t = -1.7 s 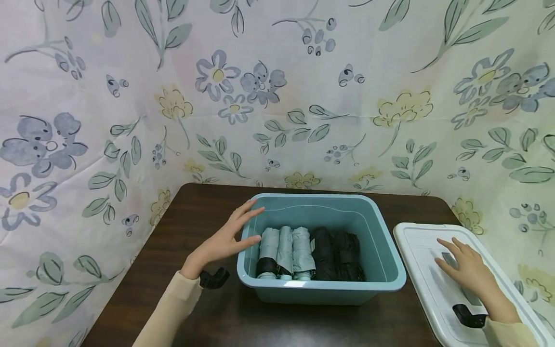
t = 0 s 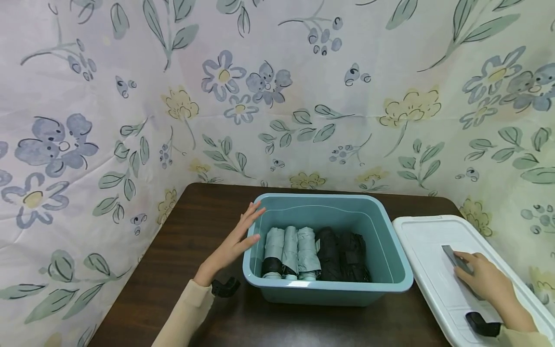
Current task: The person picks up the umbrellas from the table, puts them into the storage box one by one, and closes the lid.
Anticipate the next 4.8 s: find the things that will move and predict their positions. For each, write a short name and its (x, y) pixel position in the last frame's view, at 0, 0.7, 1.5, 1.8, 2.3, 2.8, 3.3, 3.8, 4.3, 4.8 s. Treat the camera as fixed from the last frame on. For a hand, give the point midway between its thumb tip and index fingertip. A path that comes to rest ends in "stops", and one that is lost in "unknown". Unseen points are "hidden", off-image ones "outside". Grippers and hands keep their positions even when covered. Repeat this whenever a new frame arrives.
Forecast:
white box lid with gray handle: (464, 273) (459, 254) (447, 231) (436, 225) (411, 227) (391, 226) (369, 222) (349, 222) (333, 227) (324, 230)
left hand: (260, 224) (259, 222) (259, 222) (259, 222) (259, 222) (259, 222) (258, 220) (255, 218) (248, 214) (249, 217)
right hand: (459, 263) (453, 243) (444, 220) (431, 217) (407, 219) (385, 219) (361, 219) (340, 220) (323, 226) (313, 230)

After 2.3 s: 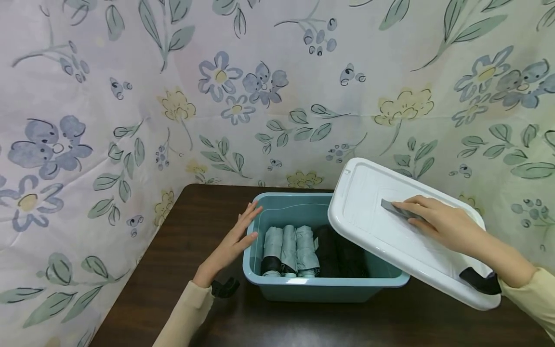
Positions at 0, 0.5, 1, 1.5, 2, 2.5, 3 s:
white box lid with gray handle: (408, 222) (387, 221) (366, 219) (346, 218) (330, 225) (322, 228) (322, 231)
left hand: (257, 221) (258, 222) (257, 219) (254, 218) (247, 213) (247, 216) (249, 219)
right hand: (403, 215) (382, 216) (359, 216) (338, 218) (321, 223) (312, 228) (311, 231)

